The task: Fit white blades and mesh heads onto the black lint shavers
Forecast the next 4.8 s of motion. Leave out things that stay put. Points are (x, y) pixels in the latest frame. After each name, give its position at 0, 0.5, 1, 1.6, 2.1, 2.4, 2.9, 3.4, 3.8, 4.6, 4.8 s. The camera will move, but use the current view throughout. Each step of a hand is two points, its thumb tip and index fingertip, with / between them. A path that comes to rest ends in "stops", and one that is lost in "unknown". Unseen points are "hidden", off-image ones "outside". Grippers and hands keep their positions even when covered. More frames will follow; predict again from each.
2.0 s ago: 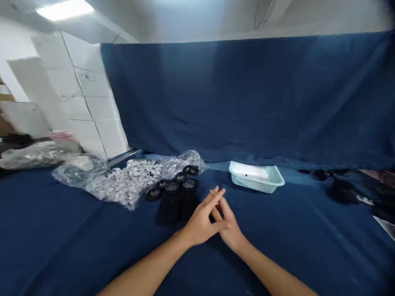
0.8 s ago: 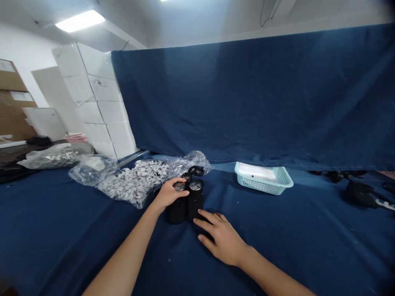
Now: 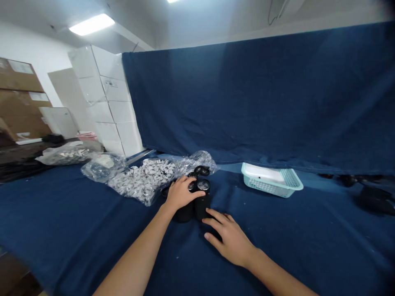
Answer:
black lint shaver: (186, 207) hidden hidden hidden (174, 211) (171, 214) (173, 211) (175, 205) (178, 206) stops
left hand: (204, 193)/(197, 180) (207, 195)/(201, 184) (204, 196)/(196, 187) (211, 204)/(202, 190) (201, 205)/(196, 189) (196, 203)/(191, 192) (187, 197)/(183, 187) (188, 201)/(186, 182) (188, 194)/(182, 178) (189, 198)/(186, 182) (189, 197)/(187, 183)
right hand: (208, 235)/(202, 222) (206, 241)/(199, 226) (212, 224)/(208, 216) (214, 219)/(211, 217) (215, 218)/(212, 216) (215, 219)/(212, 217) (215, 219)/(212, 217) (215, 218)/(211, 215) (216, 219)/(212, 215) (207, 237)/(198, 219) (207, 235)/(202, 210)

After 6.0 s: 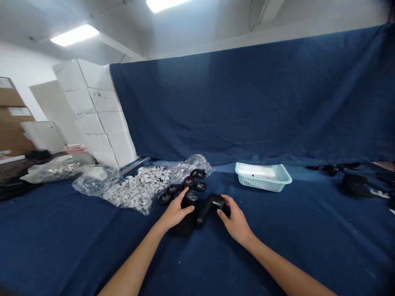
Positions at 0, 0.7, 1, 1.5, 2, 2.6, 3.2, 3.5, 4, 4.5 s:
black lint shaver: (187, 215) (185, 213) (189, 207) (193, 209) (191, 208) (190, 211) (191, 205) (190, 203) stops
left hand: (193, 206)/(189, 187) (191, 204)/(188, 192) (192, 198)/(190, 189) (191, 201)/(191, 191) (190, 204)/(189, 192) (186, 206)/(186, 190) (200, 236)/(197, 203) (209, 234)/(201, 201) (203, 228)/(201, 204) (207, 229)/(195, 195)

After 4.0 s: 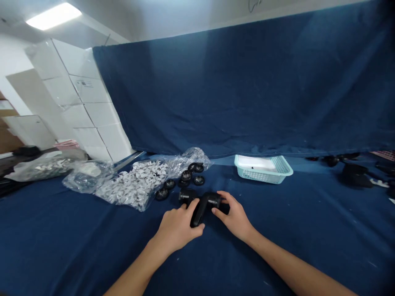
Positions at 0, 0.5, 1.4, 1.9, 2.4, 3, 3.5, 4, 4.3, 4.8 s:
black lint shaver: (188, 198) (188, 198) (188, 200) (186, 198) (189, 198) (191, 201) (190, 200) (188, 196) (185, 186) (174, 182)
black lint shaver: (205, 204) (206, 204) (206, 202) (204, 200) (204, 202) (207, 204) (225, 187) (223, 190) (222, 190) (216, 197)
left hand: (201, 225)/(199, 200) (205, 226)/(193, 191) (202, 223)/(193, 191) (195, 217)/(190, 187) (198, 215)/(191, 188) (194, 198)/(192, 197) (196, 200)/(193, 199) (191, 200)/(191, 197) (183, 189)/(185, 190) (164, 184)/(178, 188)
right hand: (216, 210)/(217, 194) (216, 209)/(218, 194) (215, 211)/(217, 189) (217, 208)/(219, 189) (217, 211)/(218, 194) (217, 209)/(222, 195) (232, 191)/(222, 194) (233, 191)/(234, 187) (232, 192)/(236, 185) (224, 199)/(229, 187)

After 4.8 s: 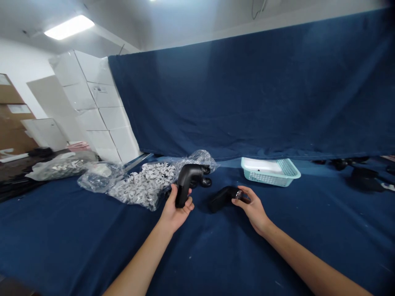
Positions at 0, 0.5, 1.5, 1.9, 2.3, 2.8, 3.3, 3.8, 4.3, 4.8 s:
black lint shaver: (186, 181) (196, 194) (185, 195) (182, 190) (178, 196) (179, 202) (184, 206) (185, 208) (187, 207) (180, 202)
left hand: (176, 183)/(189, 187) (192, 207)/(201, 202) (188, 190)/(191, 186) (180, 184)/(186, 181) (160, 182)/(184, 180) (168, 182)/(190, 188) (172, 183)/(195, 192) (175, 184)/(198, 194) (176, 184)/(196, 196) (171, 182)/(189, 189)

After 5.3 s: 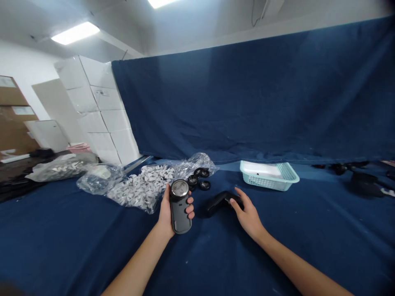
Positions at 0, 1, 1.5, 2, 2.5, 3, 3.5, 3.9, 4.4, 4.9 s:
black lint shaver: (180, 206) (197, 204) (205, 212) (196, 207) (199, 205) (195, 206) (189, 204) (184, 201) stops
left hand: (172, 186)/(190, 193) (205, 218)/(197, 194) (213, 229)/(207, 202) (200, 201)/(200, 199) (209, 207)/(204, 200) (203, 200)/(201, 203) (194, 195)/(191, 198) (185, 192)/(181, 192) (184, 197)/(179, 194) (189, 193)/(180, 189)
right hand: (233, 199)/(235, 188) (229, 207)/(231, 193) (230, 207)/(232, 193) (230, 207)/(231, 192) (229, 207)/(232, 192) (229, 207)/(231, 192) (226, 212)/(227, 195) (225, 213)/(225, 196) (225, 213)/(225, 195) (226, 209)/(231, 194)

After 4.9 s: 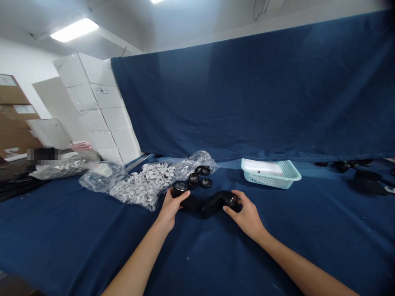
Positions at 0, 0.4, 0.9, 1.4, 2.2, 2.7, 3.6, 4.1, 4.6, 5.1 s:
black lint shaver: (186, 197) (190, 195) (195, 202) (198, 206) (203, 208) (203, 208) (198, 203) (200, 204) (203, 204) (204, 206)
black lint shaver: (221, 201) (228, 197) (227, 196) (230, 197) (230, 197) (225, 200) (226, 199) (233, 199) (229, 202) (228, 203)
left hand: (189, 191)/(181, 187) (195, 198)/(187, 184) (192, 208)/(197, 191) (193, 213)/(203, 197) (202, 222)/(205, 201) (205, 224)/(208, 202) (206, 226)/(200, 186) (207, 227)/(204, 187) (209, 228)/(206, 188) (210, 230)/(208, 190)
right hand: (227, 206)/(231, 192) (231, 203)/(242, 188) (235, 206)/(234, 187) (232, 205)/(233, 191) (233, 206)/(231, 190) (226, 210)/(226, 193) (228, 210)/(227, 191) (231, 214)/(229, 190) (228, 217)/(226, 192) (227, 219)/(224, 192)

